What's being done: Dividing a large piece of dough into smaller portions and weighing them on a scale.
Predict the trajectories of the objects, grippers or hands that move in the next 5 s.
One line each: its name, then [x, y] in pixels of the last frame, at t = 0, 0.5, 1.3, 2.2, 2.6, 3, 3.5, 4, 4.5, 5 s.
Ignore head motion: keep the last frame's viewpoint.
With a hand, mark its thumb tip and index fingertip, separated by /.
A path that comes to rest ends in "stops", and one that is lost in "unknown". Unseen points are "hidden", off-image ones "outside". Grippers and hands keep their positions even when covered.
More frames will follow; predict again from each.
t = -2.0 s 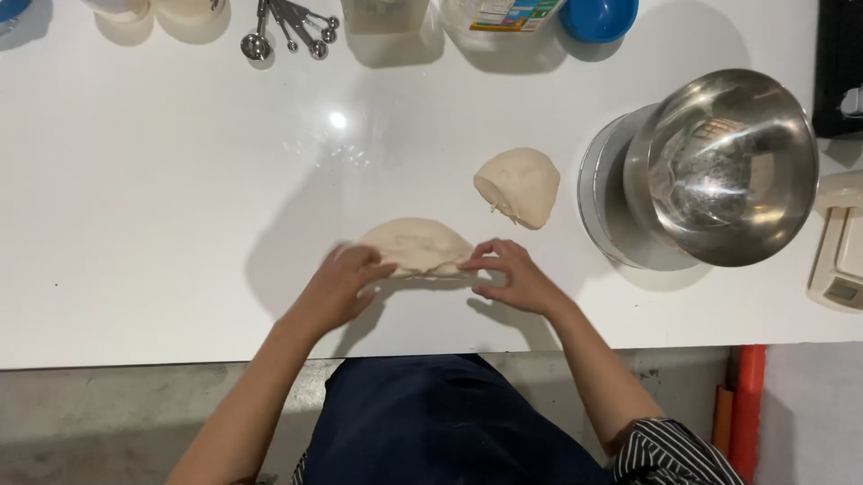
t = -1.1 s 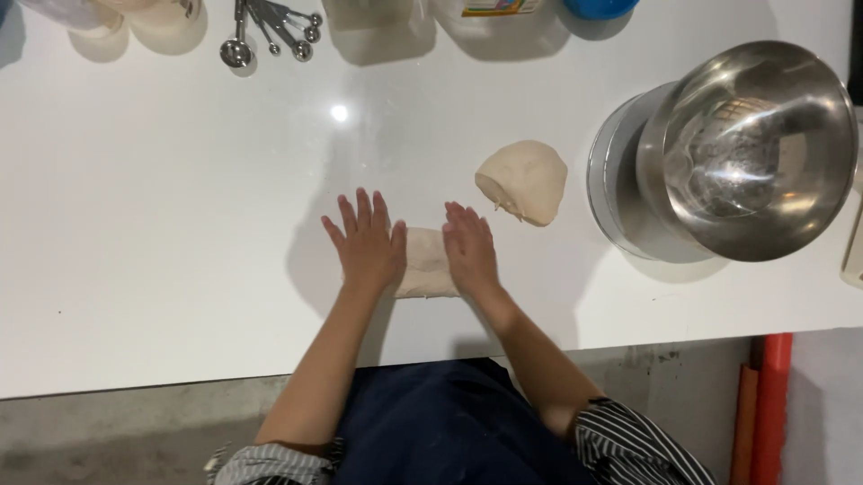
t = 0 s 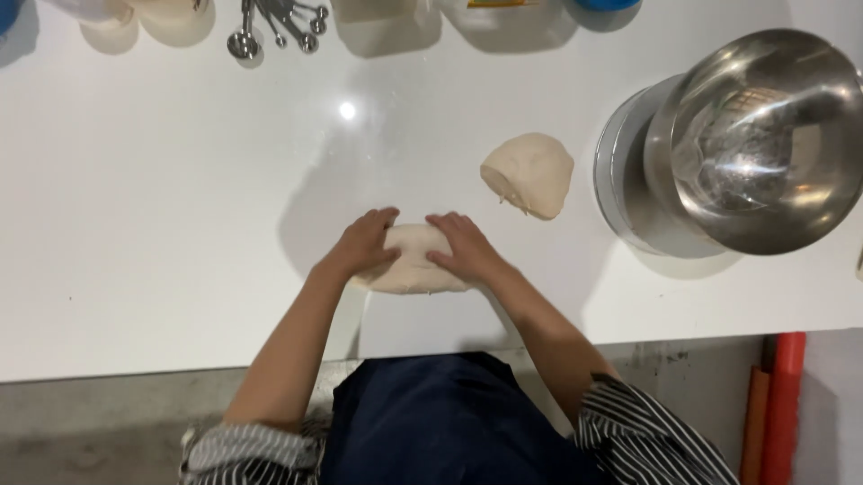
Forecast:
large dough piece shaped into a log: [415, 259] [428, 269] [427, 285] [435, 298] [443, 303] [443, 250] [435, 249] [429, 254] [445, 252] [457, 247]
left hand: [397, 252]/[394, 214] [397, 304]/[405, 257] [402, 275]/[422, 247] [399, 321]/[406, 271] [375, 316]/[381, 299] [396, 267]/[390, 239] [429, 282]/[432, 230] [431, 274]/[411, 244] [439, 263]/[426, 229] [453, 251]/[439, 215]
right hand: [429, 253]/[425, 213] [458, 305]/[449, 267] [442, 287]/[428, 252] [468, 324]/[464, 275] [499, 312]/[495, 291] [492, 267]/[492, 232] [431, 283]/[436, 228] [423, 252]/[440, 224] [469, 255]/[472, 234] [561, 261]/[600, 241]

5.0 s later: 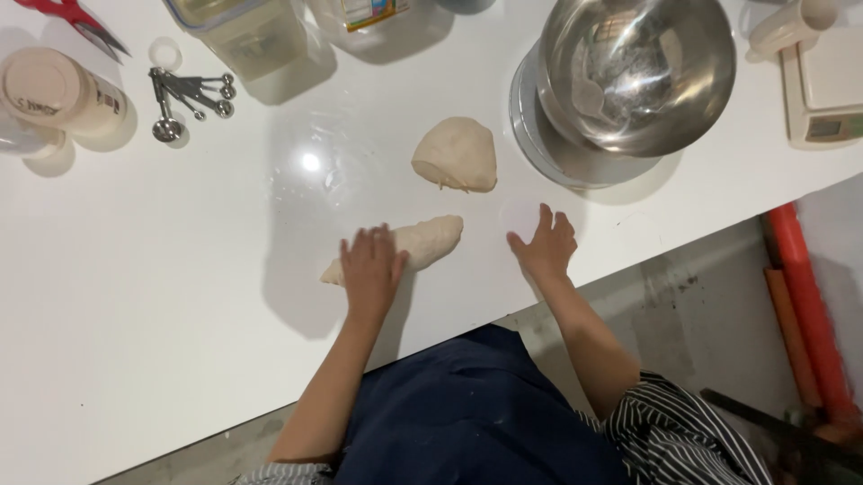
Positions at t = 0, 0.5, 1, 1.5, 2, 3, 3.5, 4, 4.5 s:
large dough piece shaped into a log: [402, 248] [407, 254] [392, 257] [388, 265] [393, 263] [388, 268] [386, 274] [382, 272] [380, 269]
white plastic dough scraper: [523, 224] [526, 230] [410, 242] [395, 254] [383, 203] [402, 242] [387, 241] [401, 267] [405, 259]
left hand: [400, 253]/[374, 224] [431, 279]/[392, 216] [316, 255]/[324, 248] [405, 292]/[385, 248] [403, 282]/[388, 255] [398, 298]/[368, 244] [393, 286]/[377, 251] [391, 288]/[369, 254] [387, 291]/[359, 244]
right hand: [511, 231]/[541, 202] [517, 241]/[547, 210] [409, 243]/[412, 233] [398, 249]/[403, 243] [384, 201]/[392, 191] [401, 241]/[417, 228] [386, 238]/[396, 237] [400, 276]/[411, 271] [397, 261]/[411, 261]

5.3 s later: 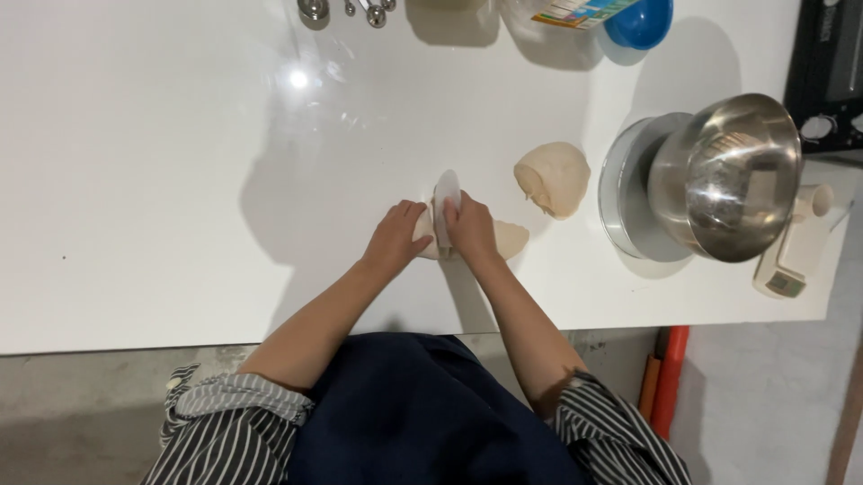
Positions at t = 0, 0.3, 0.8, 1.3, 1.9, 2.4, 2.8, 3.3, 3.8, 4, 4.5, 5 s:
large dough piece shaped into a log: [431, 233] [457, 231] [427, 228] [465, 233] [464, 233] [456, 240] [443, 233] [456, 229] [452, 235] [454, 235] [420, 230] [437, 225]
white plastic dough scraper: [446, 205] [445, 238] [446, 218] [417, 197] [421, 222] [494, 232] [475, 219] [499, 221] [467, 226] [496, 244] [479, 221] [515, 217]
left hand: [427, 242]/[424, 210] [431, 240]/[421, 201] [419, 241]/[412, 206] [403, 231]/[406, 209] [409, 227]/[397, 198] [448, 229]/[447, 199] [463, 252]/[475, 212] [461, 243]/[463, 210] [456, 237]/[469, 189] [458, 247]/[476, 204] [470, 251]/[480, 218] [470, 246]/[476, 214]
right hand: [447, 199]/[451, 206] [443, 247]/[450, 253] [447, 218]/[452, 227] [416, 195]/[422, 200] [428, 223]/[433, 228] [497, 224]/[499, 235] [482, 213]/[482, 220] [503, 215]/[507, 222] [470, 231]/[474, 236] [496, 241]/[496, 254] [484, 218]/[485, 226] [516, 213]/[516, 220]

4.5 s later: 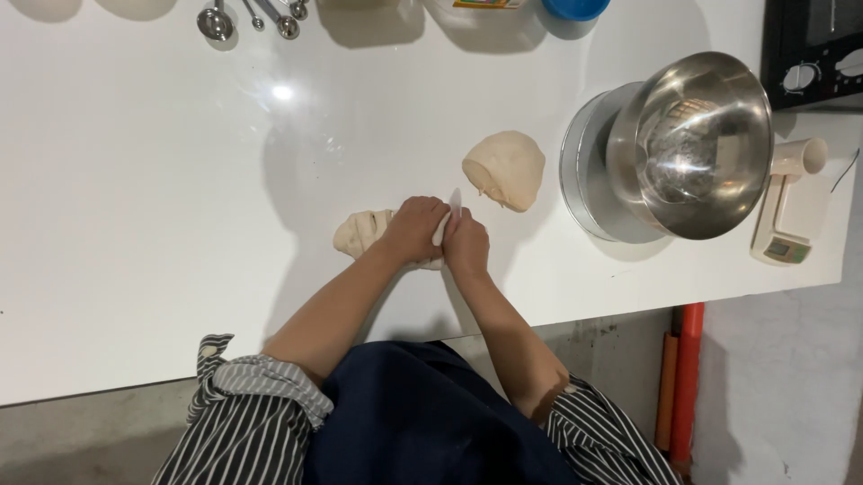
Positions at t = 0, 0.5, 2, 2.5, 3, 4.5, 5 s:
large dough piece shaped into a log: [388, 234] [405, 227] [395, 230] [419, 236] [402, 222] [355, 240] [345, 241]
white plastic dough scraper: [449, 217] [481, 209] [470, 206] [514, 241] hidden hidden hidden
small triangular dough portion: hidden hidden hidden hidden hidden [260, 155] [231, 162]
left hand: [442, 249]/[448, 214] [442, 245]/[443, 211] [459, 247]/[458, 212] [437, 201]/[425, 161] [341, 211]/[331, 210] [265, 163]/[265, 153] [230, 146]/[220, 123]
right hand: [453, 213]/[457, 221] [480, 205]/[484, 212] [473, 207]/[476, 213] [515, 233]/[520, 241] [513, 244]/[521, 221] [449, 210]/[450, 185] [406, 219]/[404, 198]

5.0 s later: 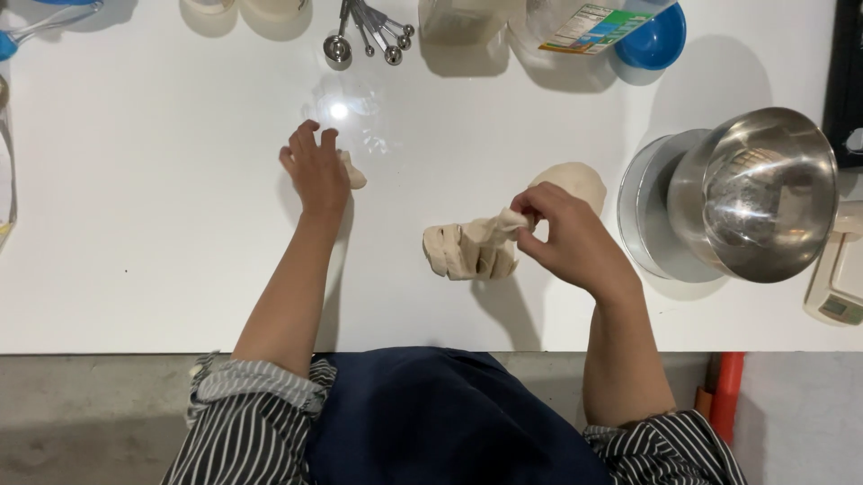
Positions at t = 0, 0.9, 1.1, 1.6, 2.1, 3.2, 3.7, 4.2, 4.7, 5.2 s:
large dough piece shaped into a log: [472, 249] [441, 222] [441, 222] [441, 222] [441, 222] [462, 238] [447, 250] [452, 242] stops
small triangular dough portion: [351, 172] [330, 161] stops
small rounded dough portion: hidden [397, 182] [393, 185] [350, 152] [379, 166] [385, 170] stops
small oblong dough portion: hidden hidden hidden [444, 194] [413, 176] [433, 171] stops
small lumpy dough portion: hidden hidden hidden hidden hidden [497, 257] [533, 273] [498, 214] [459, 245] [527, 209]
left hand: [336, 157]/[332, 137] [407, 196]/[410, 177] [405, 205]/[408, 184] [359, 167]/[360, 158] [377, 180]/[371, 162] [435, 267]/[427, 213] [507, 290]/[519, 261] [486, 235]/[490, 209] [454, 254]/[452, 244] [407, 219]/[404, 207]
right hand: [520, 233]/[518, 214] [507, 173]/[513, 152] [470, 201]/[468, 156] [427, 187]/[426, 183] [420, 185]/[420, 140] [491, 275]/[500, 252] [537, 283]/[546, 265] [538, 240]/[564, 189] [460, 263]/[447, 242] [524, 212]/[517, 196]

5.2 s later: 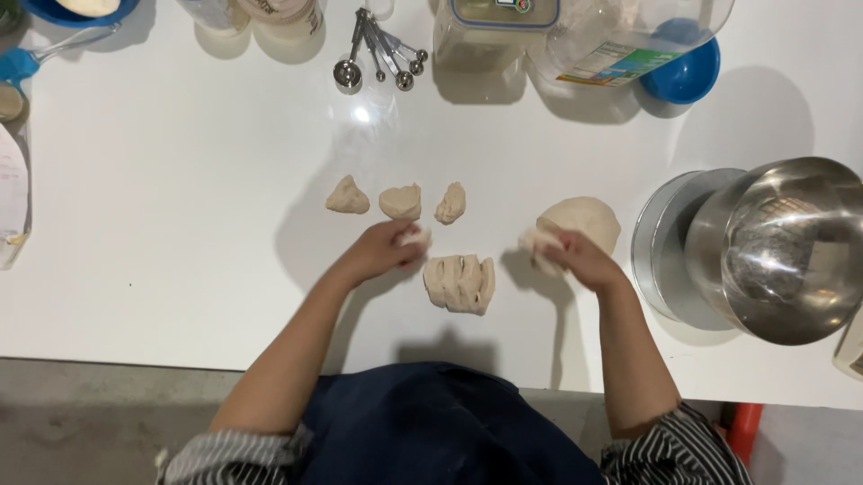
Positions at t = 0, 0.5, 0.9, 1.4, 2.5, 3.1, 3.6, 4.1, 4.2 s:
large dough piece shaped into a log: [458, 283] [458, 283] [458, 283] [458, 283] [481, 297] [464, 277] [474, 290] [470, 298] [467, 303]
small lumpy dough portion: [542, 247] [485, 207] [488, 210] [501, 206] stops
small oval dough portion: hidden hidden hidden hidden hidden [528, 324] [505, 278] [538, 283] [530, 275]
left hand: [420, 248]/[418, 235] [455, 224]/[452, 197] [440, 206]/[450, 163] [452, 219]/[450, 189] [456, 295]/[481, 267] [493, 279]/[501, 271] [469, 270]/[478, 260] [482, 274]/[485, 258] [495, 276]/[493, 254]
right hand: [539, 247]/[533, 228] [499, 216]/[494, 189] [502, 227]/[521, 176] [538, 225]/[547, 178] [470, 322]/[489, 273] [527, 334]/[536, 319] [495, 308]/[520, 260] [544, 294]/[553, 282] [537, 286]/[549, 272]

